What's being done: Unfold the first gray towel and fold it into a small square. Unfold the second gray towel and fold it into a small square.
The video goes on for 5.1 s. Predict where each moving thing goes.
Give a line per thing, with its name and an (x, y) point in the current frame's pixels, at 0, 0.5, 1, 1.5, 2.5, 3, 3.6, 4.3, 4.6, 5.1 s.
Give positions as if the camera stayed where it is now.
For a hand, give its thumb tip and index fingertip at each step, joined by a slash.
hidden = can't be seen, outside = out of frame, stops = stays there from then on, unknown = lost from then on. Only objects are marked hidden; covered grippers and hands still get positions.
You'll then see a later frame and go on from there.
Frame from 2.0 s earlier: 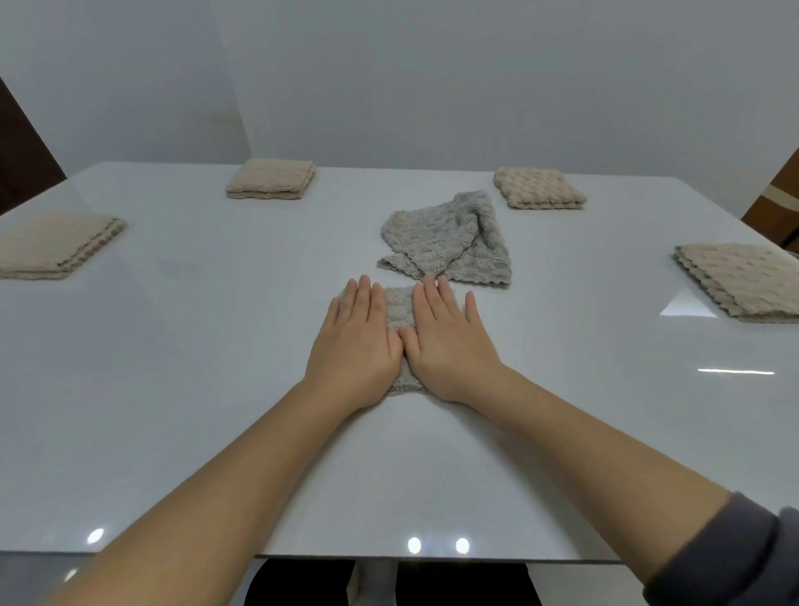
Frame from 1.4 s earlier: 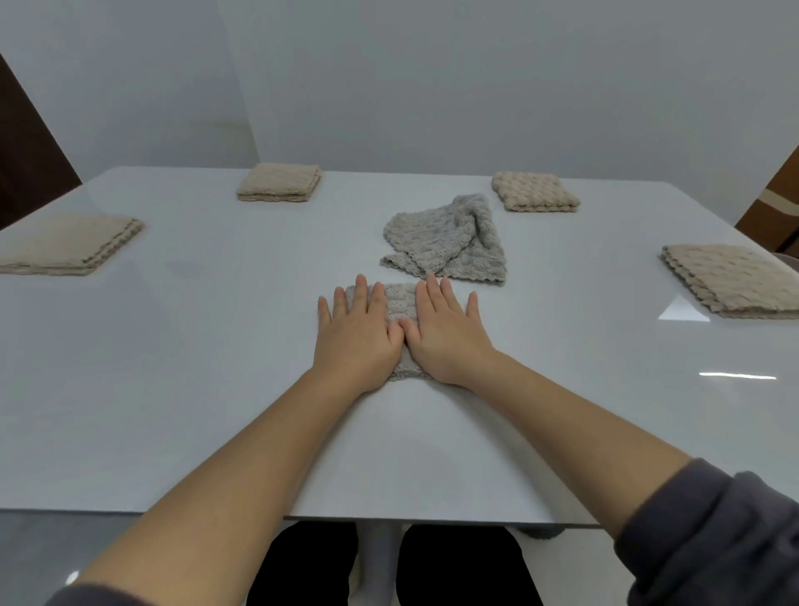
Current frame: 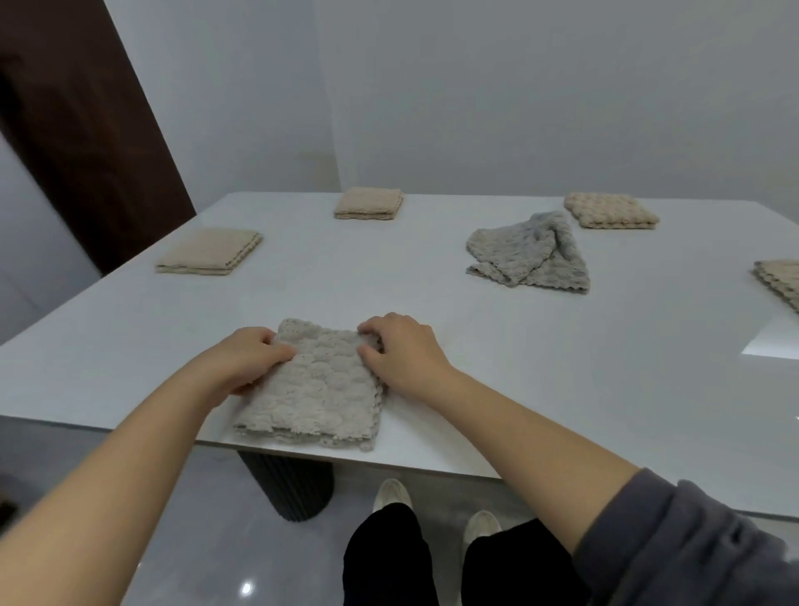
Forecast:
gray textured towel: (316, 381) (287, 369) (279, 371) stops
gray textured towel: (531, 254) (531, 254) (531, 254) (531, 254) (518, 258) (516, 257) (501, 304) (497, 325) (500, 319) (501, 314)
left hand: (295, 348)/(286, 360) (247, 334)/(232, 312) (282, 344)/(276, 313) (422, 306)/(415, 277) (466, 281)/(460, 280) (465, 280)/(469, 275) (441, 262)/(447, 281) (487, 298)/(477, 273) (480, 296)/(470, 270) (476, 297)/(463, 270)
right hand: (363, 339)/(360, 324) (326, 326)/(324, 318) (312, 357)/(314, 321) (452, 313)/(455, 283) (556, 289)/(543, 281) (590, 279)/(581, 274) (566, 271)/(544, 272) (523, 294)/(515, 268) (554, 281)/(549, 259) (537, 295)/(529, 286)

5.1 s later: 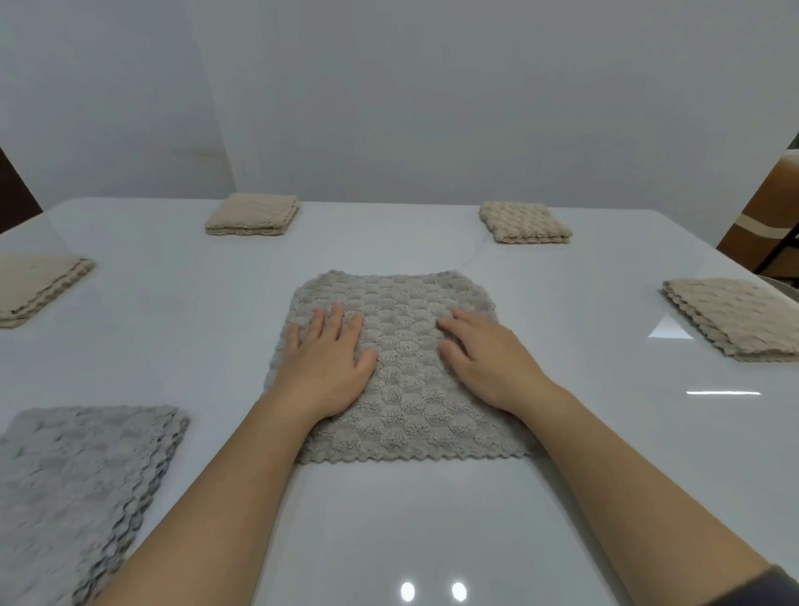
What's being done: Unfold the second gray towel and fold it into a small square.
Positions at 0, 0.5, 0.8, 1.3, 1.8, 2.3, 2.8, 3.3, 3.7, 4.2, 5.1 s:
left hand: (371, 343)/(357, 305) (369, 337)/(360, 303) (370, 338)/(359, 304) (367, 339)/(357, 301) (368, 340)/(356, 302) (362, 310)/(349, 274) (353, 294)/(340, 269) (374, 281)/(340, 247) (353, 335)/(333, 299) (380, 332)/(351, 284) (325, 374)/(307, 331)
right hand: (443, 337)/(437, 323) (473, 282)/(471, 265) (418, 271)/(414, 234) (307, 277)/(318, 270) (365, 265)/(363, 241) (405, 291)/(408, 263) (426, 291)/(433, 269) (444, 291)/(474, 272) (445, 292)/(475, 272) (445, 292)/(474, 274) (354, 346)/(365, 305)

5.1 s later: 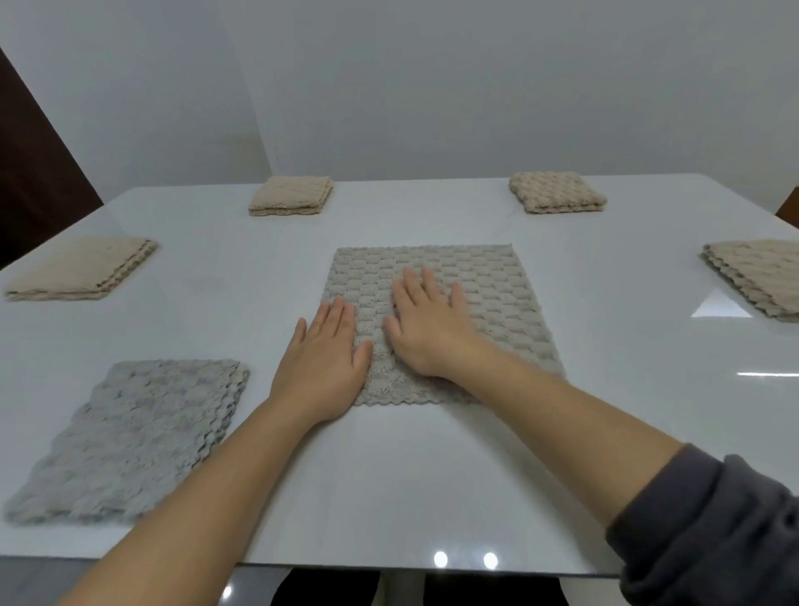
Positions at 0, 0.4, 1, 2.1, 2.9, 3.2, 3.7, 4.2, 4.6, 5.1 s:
gray textured towel: (431, 320) (431, 320) (431, 320) (429, 303) (444, 350) (445, 352) (440, 339) stops
left hand: (364, 335)/(346, 298) (365, 334)/(347, 296) (406, 355)/(407, 311) (340, 330)/(344, 329) (316, 321)/(329, 332) (326, 308)/(333, 321) (332, 292)/(331, 312) (311, 303)/(317, 268) (419, 325)/(406, 287) (418, 326)/(408, 288)
right hand: (390, 310)/(399, 273) (473, 316)/(490, 283) (440, 354)/(452, 307) (529, 329)/(512, 312) (558, 304)/(559, 331) (551, 295)/(581, 316) (537, 284)/(544, 302) (537, 281)/(540, 264) (538, 286)/(536, 264) (445, 326)/(443, 288)

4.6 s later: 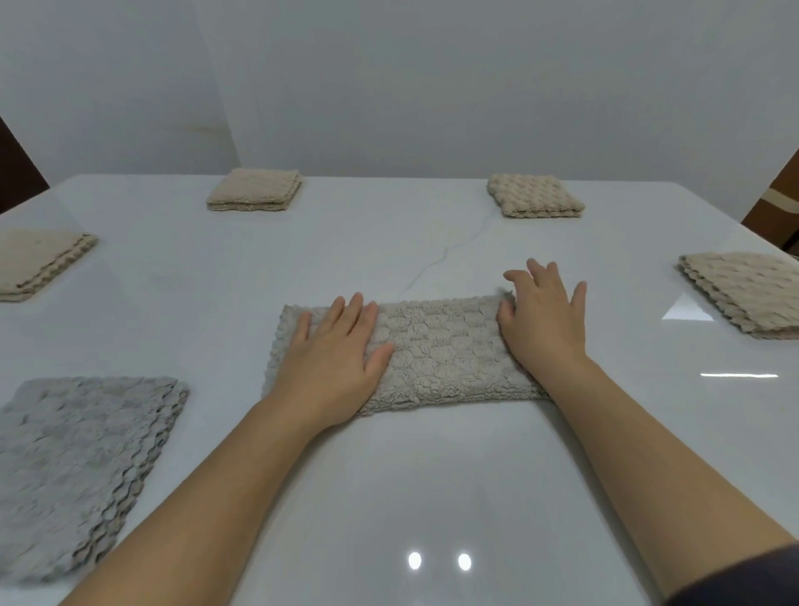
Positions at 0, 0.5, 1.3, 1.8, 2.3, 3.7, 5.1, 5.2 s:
gray textured towel: (412, 352) (412, 352) (412, 352) (412, 352) (412, 352) (399, 355) (460, 336) (477, 336)
left hand: (385, 338)/(372, 295) (384, 339)/(375, 296) (401, 313)/(374, 267) (337, 341)/(313, 302) (325, 343)/(301, 306) (306, 324)/(286, 338) (400, 312)/(398, 271) (427, 318)/(421, 271)
right hand: (513, 297)/(511, 272) (412, 340)/(413, 297) (458, 329)/(482, 294) (460, 329)/(483, 293) (371, 335)/(389, 287) (397, 330)/(415, 291) (476, 302)/(453, 300) (499, 301)/(477, 299)

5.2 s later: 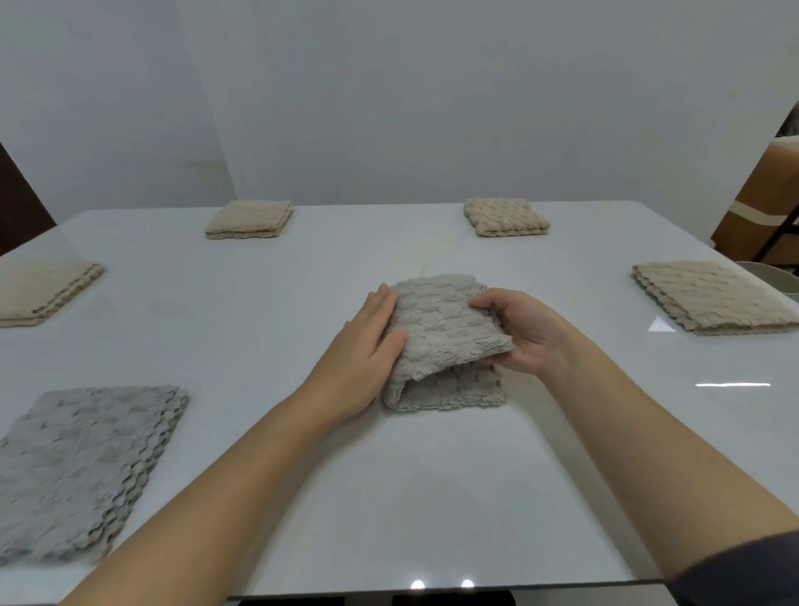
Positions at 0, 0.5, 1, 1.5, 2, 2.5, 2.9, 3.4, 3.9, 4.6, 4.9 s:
gray textured towel: (447, 340) (448, 342) (435, 350) (436, 356) (430, 357) (417, 378) (416, 383) (414, 382) (409, 379) (402, 358) (402, 358)
left hand: (400, 324)/(395, 284) (416, 329)/(405, 283) (405, 390)/(421, 323) (411, 392)/(431, 328) (393, 330)/(389, 301) (378, 340)/(368, 347) (390, 374)/(367, 384) (364, 384)/(368, 384) (359, 355)/(347, 344) (356, 393)/(367, 402) (370, 425)/(368, 412)
right hand: (465, 308)/(447, 308) (470, 320)/(468, 320) (454, 334)/(446, 321) (439, 310)/(440, 308) (416, 330)/(425, 300) (419, 338)/(414, 298) (415, 337)/(422, 308) (416, 338)/(423, 309) (425, 335)/(441, 308) (393, 336)/(396, 304) (395, 335)/(399, 303)

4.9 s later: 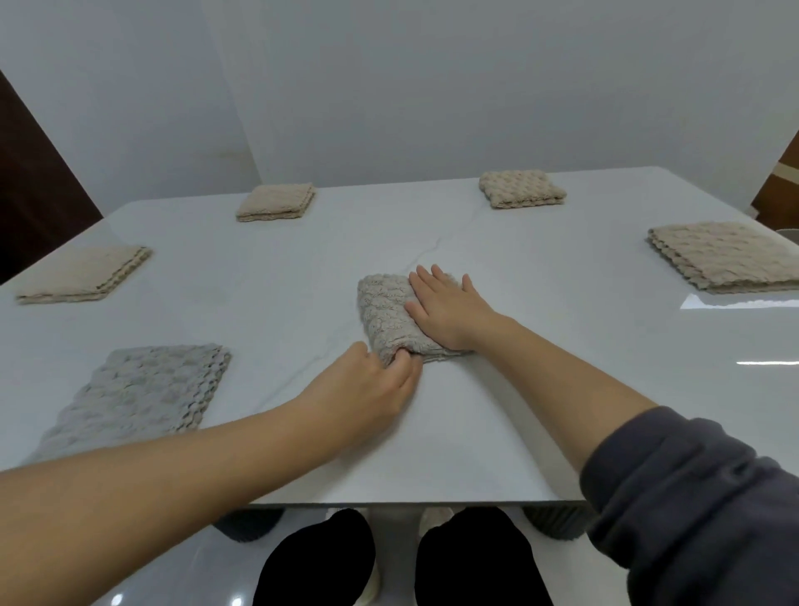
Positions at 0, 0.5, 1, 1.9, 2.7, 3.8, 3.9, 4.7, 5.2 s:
left hand: (386, 373)/(386, 367) (356, 340)/(369, 311) (348, 350)/(342, 332) (378, 329)/(357, 305) (370, 346)/(385, 299) (393, 310)/(385, 278) (394, 299)/(384, 265) (401, 307)/(394, 276) (400, 308)/(392, 277)
right hand: (409, 299)/(414, 271) (412, 293)/(423, 269) (413, 291)/(426, 268) (413, 293)/(428, 268) (409, 296)/(423, 269) (421, 289)/(421, 292) (422, 286)/(422, 268) (416, 305)/(420, 275) (417, 304)/(426, 274)

